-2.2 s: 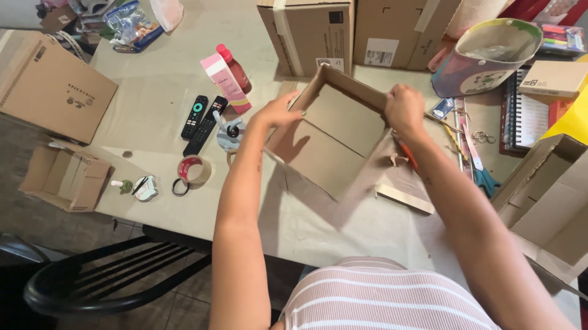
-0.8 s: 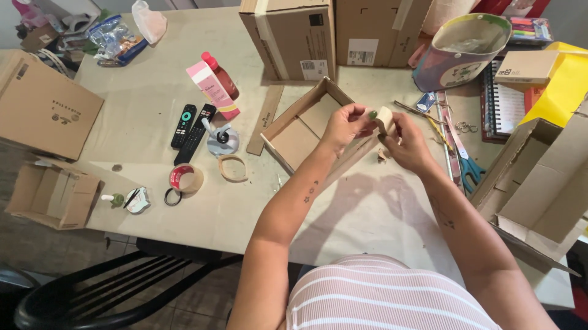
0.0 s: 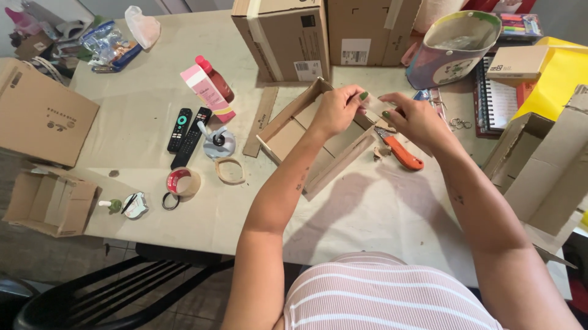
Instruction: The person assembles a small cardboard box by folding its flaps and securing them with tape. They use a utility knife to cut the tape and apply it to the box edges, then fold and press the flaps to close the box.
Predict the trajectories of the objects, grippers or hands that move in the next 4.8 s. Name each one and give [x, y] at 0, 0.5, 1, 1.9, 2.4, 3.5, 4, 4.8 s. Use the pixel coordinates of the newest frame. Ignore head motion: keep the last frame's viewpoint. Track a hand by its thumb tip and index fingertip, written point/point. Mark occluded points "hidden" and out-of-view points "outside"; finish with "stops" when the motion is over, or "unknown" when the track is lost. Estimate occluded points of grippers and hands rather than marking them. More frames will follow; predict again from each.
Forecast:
long beige strip of tape layers: [372, 117] hidden hidden [365, 161] [391, 198] stops
short piece of masking tape: hidden hidden hidden [350, 109] [346, 115] [334, 91] [327, 91] hidden
left hand: [367, 93]/[371, 104] [372, 115]/[363, 86] [368, 125]/[365, 124] [343, 118]/[355, 103] [348, 131]/[340, 119] [314, 90]/[318, 85] [322, 96]/[323, 79] [325, 95]/[321, 95]
right hand: [391, 117]/[381, 101] [375, 120]/[373, 116] [374, 128]/[374, 122] [371, 156]/[361, 155] [358, 149]/[359, 131] [345, 86]/[342, 81] [333, 88]/[330, 76] [329, 79]/[328, 73]

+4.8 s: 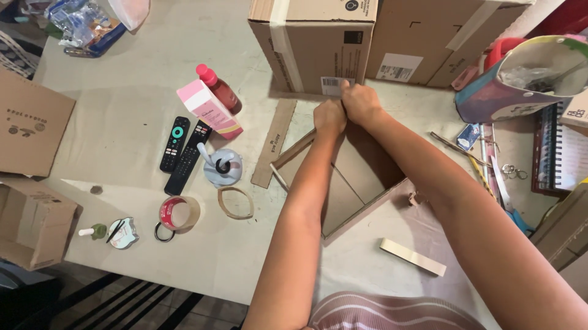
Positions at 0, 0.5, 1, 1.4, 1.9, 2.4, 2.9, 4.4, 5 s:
small open cardboard box: [340, 176] [346, 179] [345, 178] [346, 177] [346, 178] [346, 178] [348, 179] [349, 178] [279, 122]
short piece of masking tape: hidden hidden [351, 105] [352, 105] [352, 106] [354, 103] [356, 104] [359, 111] [386, 112]
left hand: [342, 115]/[338, 114] [342, 109]/[341, 112] [347, 113]/[348, 106] [347, 112]/[348, 109] [348, 113]/[347, 108] [348, 112]/[348, 111] [348, 109]/[347, 112] [348, 114]/[353, 114] [324, 123]/[332, 113]
right hand: [349, 97]/[348, 89] [351, 100]/[356, 91] [353, 111]/[362, 106] [351, 108]/[359, 109] [356, 108]/[358, 106] [358, 101]/[359, 102] [357, 107]/[362, 102] [363, 112]/[364, 116] [402, 109]/[412, 108]

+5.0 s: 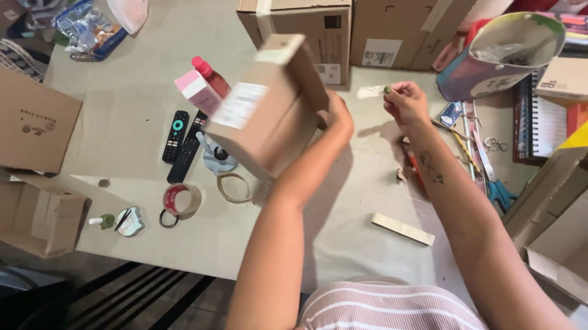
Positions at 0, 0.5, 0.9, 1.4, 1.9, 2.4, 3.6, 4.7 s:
small open cardboard box: [271, 108] [313, 150] [314, 140] [314, 140] [312, 138] [315, 143] [315, 141] [318, 135]
short piece of masking tape: [370, 92] [387, 120] [348, 154] [349, 149] [340, 146] hidden hidden hidden
left hand: [314, 108]/[321, 98] [384, 158]/[383, 161] [339, 151]/[338, 152] [340, 146]/[334, 151] [340, 154]/[322, 149] [343, 163]/[340, 143] [349, 155]/[344, 143] [352, 153]/[355, 139]
right hand: [385, 88]/[394, 86] [402, 124]/[407, 119] [360, 156]/[366, 150] [359, 143]/[361, 143] [348, 148]/[350, 143] [348, 146]/[351, 142] [364, 149]/[367, 132] [356, 142]/[353, 138]

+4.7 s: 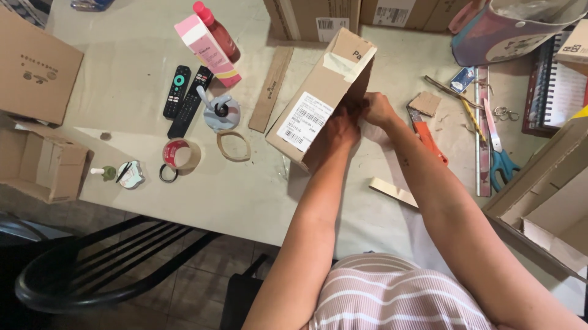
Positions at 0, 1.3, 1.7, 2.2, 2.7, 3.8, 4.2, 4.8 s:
small open cardboard box: [322, 101] [317, 102] [311, 102] [309, 102] [302, 102] [311, 122] stops
left hand: [356, 123]/[360, 108] [369, 137]/[372, 132] [348, 112]/[343, 94] [350, 126]/[345, 99] [360, 128]/[362, 101] [366, 82]/[367, 81] [366, 78]/[369, 78] [358, 87]/[360, 77]
right hand: [361, 111]/[358, 107] [354, 102]/[354, 102] [351, 108]/[355, 105] [355, 106]/[355, 106] [361, 101]/[363, 99] [366, 97]/[374, 84] [365, 97]/[365, 82] [362, 93]/[372, 85]

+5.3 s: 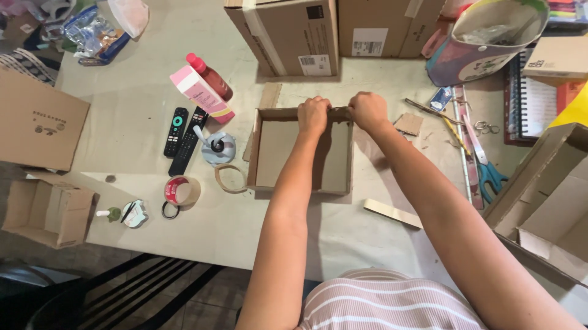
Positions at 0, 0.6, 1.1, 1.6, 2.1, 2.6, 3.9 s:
small open cardboard box: [301, 150] [302, 155] [314, 127] [321, 73] [321, 91] [325, 82] [335, 74]
left hand: [328, 106]/[330, 110] [296, 125]/[285, 103] [247, 161]/[244, 143] [308, 153]/[246, 120] [312, 164]/[277, 128] [304, 152]/[279, 131] [325, 132]/[294, 106]
right hand: [351, 107]/[351, 108] [347, 110]/[345, 112] [370, 101]/[375, 104] [372, 79]/[381, 85] [403, 97]/[394, 79] [413, 82]/[401, 71] [420, 58]/[445, 25]

